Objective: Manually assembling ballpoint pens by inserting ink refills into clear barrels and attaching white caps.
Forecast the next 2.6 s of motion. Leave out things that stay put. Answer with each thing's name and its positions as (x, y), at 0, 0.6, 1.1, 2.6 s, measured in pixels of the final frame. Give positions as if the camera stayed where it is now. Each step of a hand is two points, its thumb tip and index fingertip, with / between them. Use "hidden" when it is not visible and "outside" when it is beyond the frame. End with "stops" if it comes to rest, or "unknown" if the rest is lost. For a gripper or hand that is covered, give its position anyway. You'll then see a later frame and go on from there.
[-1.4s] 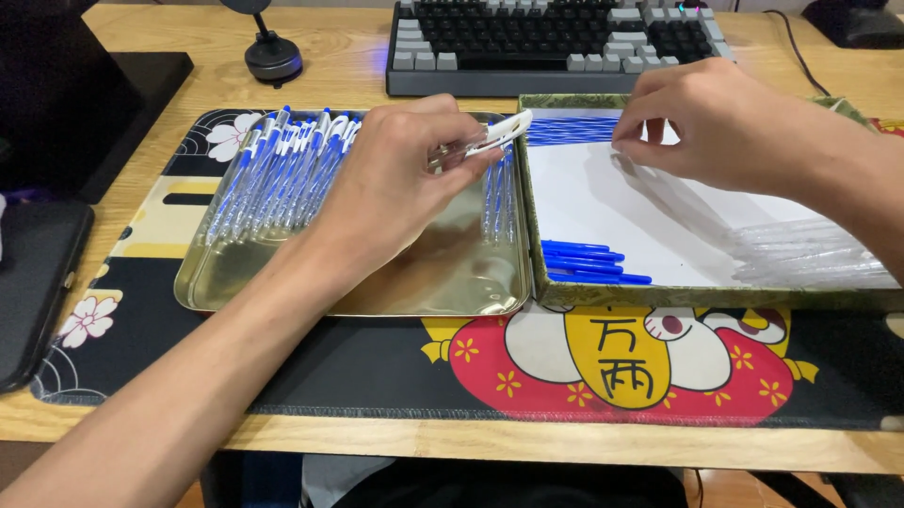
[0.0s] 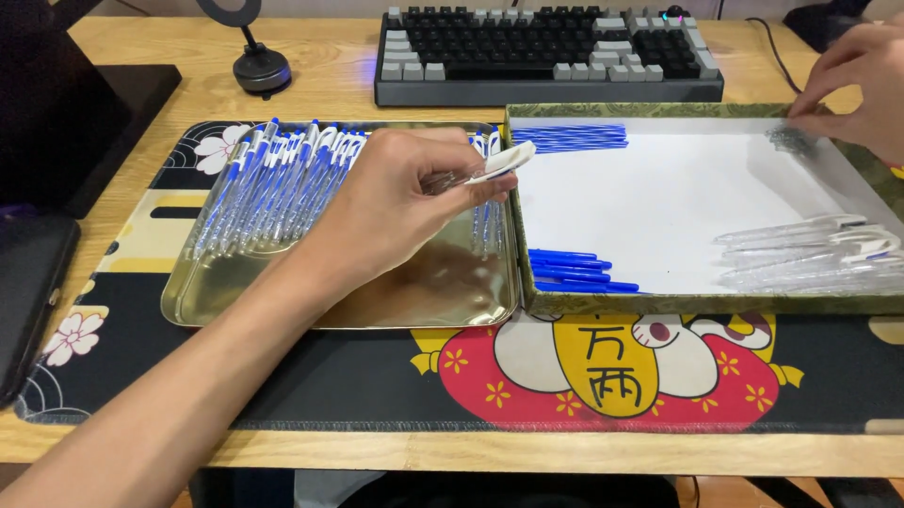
clear pen barrel with white clip: (480, 169) (487, 174) (494, 188) (793, 222)
left hand: (513, 186)/(490, 215) (518, 193)/(496, 216) (508, 212)/(505, 207) (504, 186)/(514, 173)
right hand: (792, 122)/(800, 110) (749, 108)/(751, 98) (522, 205)/(506, 176) (863, 227)/(841, 208)

